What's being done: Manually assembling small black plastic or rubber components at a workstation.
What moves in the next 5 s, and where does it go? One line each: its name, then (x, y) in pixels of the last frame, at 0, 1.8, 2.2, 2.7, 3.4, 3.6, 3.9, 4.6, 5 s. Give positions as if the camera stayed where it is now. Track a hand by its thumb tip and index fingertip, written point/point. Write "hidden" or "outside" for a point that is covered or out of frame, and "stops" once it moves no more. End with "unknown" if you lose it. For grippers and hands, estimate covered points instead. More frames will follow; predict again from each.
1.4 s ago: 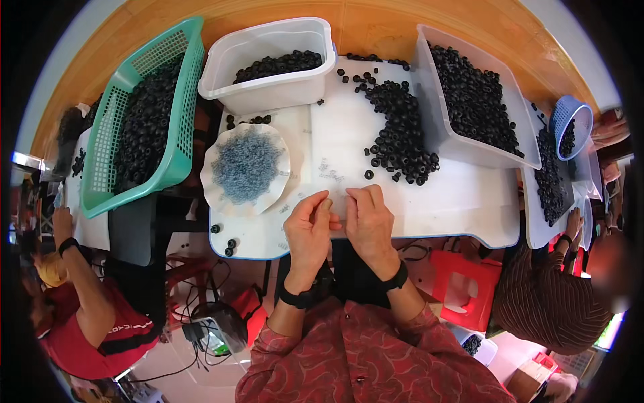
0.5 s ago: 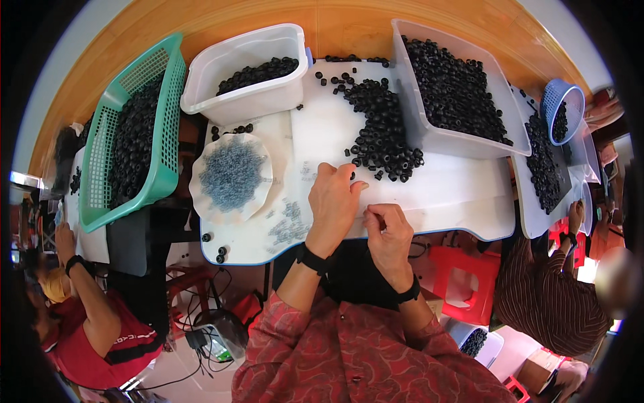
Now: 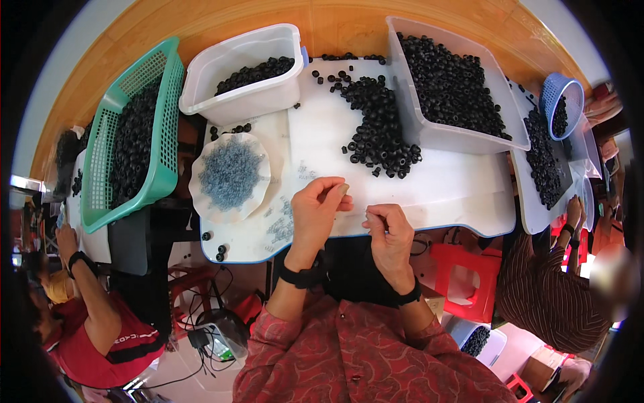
black plastic wheel: hidden (342, 231) (343, 232) (335, 225) (336, 226) (334, 228) stops
small black plastic insert: (376, 171) (376, 171) (374, 175) (364, 193) (342, 221) (340, 223) (341, 227) (331, 231) (337, 228)
left hand: (344, 187)/(344, 182) (334, 229)/(346, 220) (337, 230)/(348, 221) (328, 224)/(338, 212) (329, 225)/(340, 214) (325, 225)/(337, 214) stops
right hand: (372, 214)/(373, 210) (374, 196)/(376, 192) (381, 182)/(384, 173) (370, 197)/(372, 191) (351, 224)/(349, 216) (348, 226)/(347, 216) (349, 231)/(347, 219) (340, 236)/(339, 227) (347, 233)/(345, 218)

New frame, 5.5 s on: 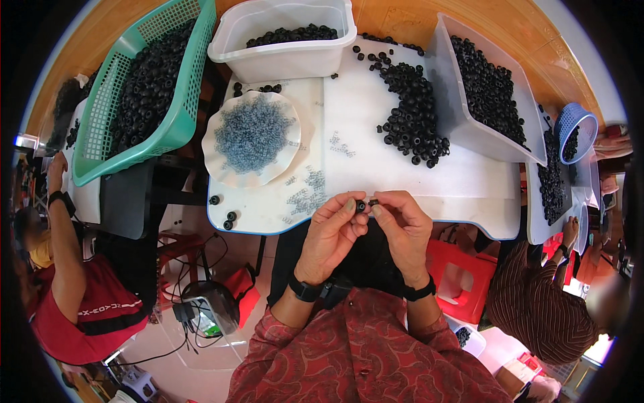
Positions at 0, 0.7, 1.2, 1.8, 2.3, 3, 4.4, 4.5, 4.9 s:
small black plastic insert: (373, 203) (371, 203) (372, 206) (370, 206) (368, 207) (366, 209) (362, 214) (363, 213) hidden
left hand: (349, 203)/(361, 193) (348, 203)/(361, 193) (355, 205)/(363, 195) (347, 204)/(361, 193) (349, 207)/(361, 194) (350, 209)/(361, 194) (352, 214)/(357, 201) (353, 214)/(358, 202) (362, 219)/(359, 203)
right hand: (378, 209)/(379, 194) (375, 208)/(375, 196) (375, 211)/(375, 202) (373, 212)/(373, 203) (371, 212)/(372, 203) (370, 213)/(371, 203) (369, 215)/(369, 209) (369, 215)/(369, 209) (365, 218)/(364, 211)

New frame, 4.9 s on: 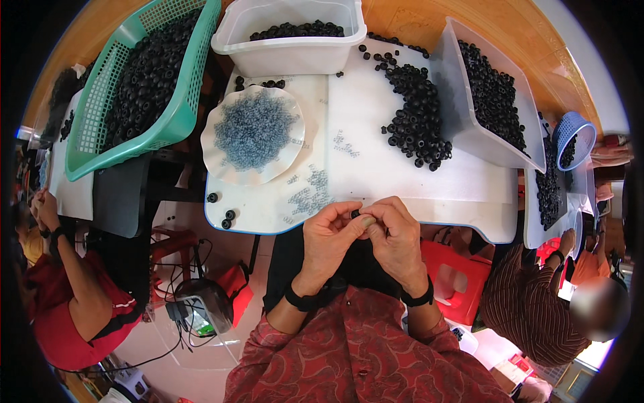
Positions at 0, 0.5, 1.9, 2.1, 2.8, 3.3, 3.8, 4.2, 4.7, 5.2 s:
black plastic wheel: (355, 214) (355, 215) (341, 216) (344, 220) (344, 219) (341, 217) (343, 209) (354, 18) hidden hidden
left hand: (364, 220)/(361, 204) (363, 218)/(362, 207) (329, 219)/(346, 199) (337, 226)/(349, 205) (336, 227)/(348, 205) (329, 218)/(346, 200) (333, 203)/(345, 190) (336, 205)/(351, 197) (331, 209)/(344, 201) unknown
right hand: (367, 219)/(367, 213) (368, 221)/(366, 213) (358, 240)/(357, 203) (328, 243)/(350, 194) (324, 229)/(344, 190) (336, 235)/(360, 188) (353, 213)/(354, 207) (368, 24)/(368, 24) (376, 145)/(376, 140) (363, 160)/(361, 153)

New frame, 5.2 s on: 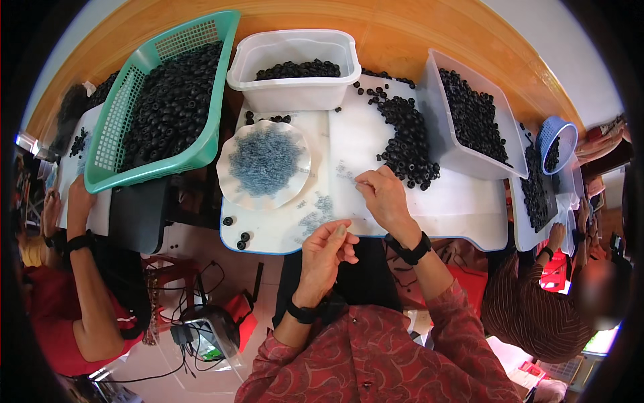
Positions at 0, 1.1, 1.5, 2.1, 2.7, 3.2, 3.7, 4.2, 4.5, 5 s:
black plastic wheel: (387, 166) (387, 166) (387, 166) (387, 166) (386, 173) (377, 190) (366, 212) (368, 217) (369, 221) (368, 236)
tiny translucent ring: hidden hidden (369, 221) (391, 210) (391, 210) (391, 211) (382, 219) (371, 222) (371, 225) hidden
right hand: (362, 185)/(360, 179) (372, 188)/(373, 190) (375, 223)/(373, 226) (394, 213)/(392, 213) (393, 215)/(394, 214) (394, 214)/(395, 213) (386, 226)/(387, 223) (377, 226)/(378, 224) (376, 229)/(379, 226) (372, 239)/(380, 238)

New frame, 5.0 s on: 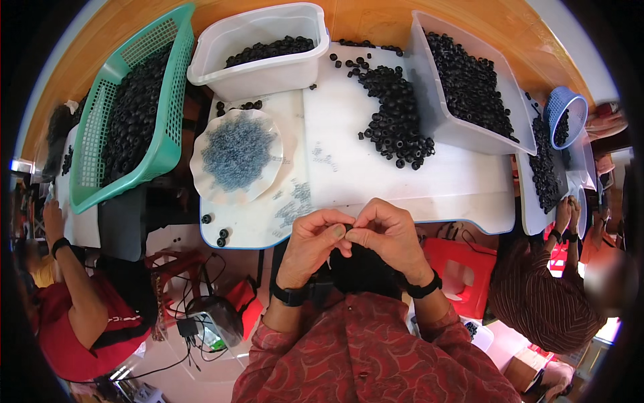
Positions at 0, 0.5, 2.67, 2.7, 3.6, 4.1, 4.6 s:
left hand: (341, 227)/(350, 217) (338, 216)/(350, 208) (341, 218)/(349, 200) stops
right hand: (354, 231)/(362, 229) (376, 192)/(376, 183) (364, 210)/(366, 203) (363, 211)/(365, 205) (359, 213)/(358, 209) (359, 213)/(360, 204) (359, 213)/(359, 201)

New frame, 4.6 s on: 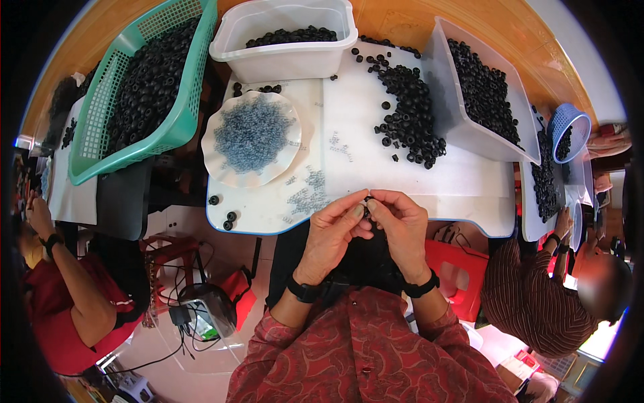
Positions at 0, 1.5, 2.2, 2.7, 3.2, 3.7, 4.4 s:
black plastic wheel: (365, 210) (354, 207) (355, 206) (356, 207) (357, 207) (355, 207) (351, 208)
small black plastic insert: (368, 199) (366, 209) (365, 207) (364, 206) (364, 207) (360, 209) (358, 209)
left hand: (358, 209)/(364, 190) (346, 208)/(356, 196) (345, 207)/(356, 195) (345, 206)/(356, 195) (346, 207)/(357, 194) (345, 206)/(355, 197) (340, 205)/(350, 199)
right hand: (373, 204)/(372, 192) (368, 214)/(368, 206) (369, 212)/(368, 204) (368, 212)/(367, 204) (368, 212)/(369, 203) (365, 211)/(366, 202) (363, 209)/(362, 202)

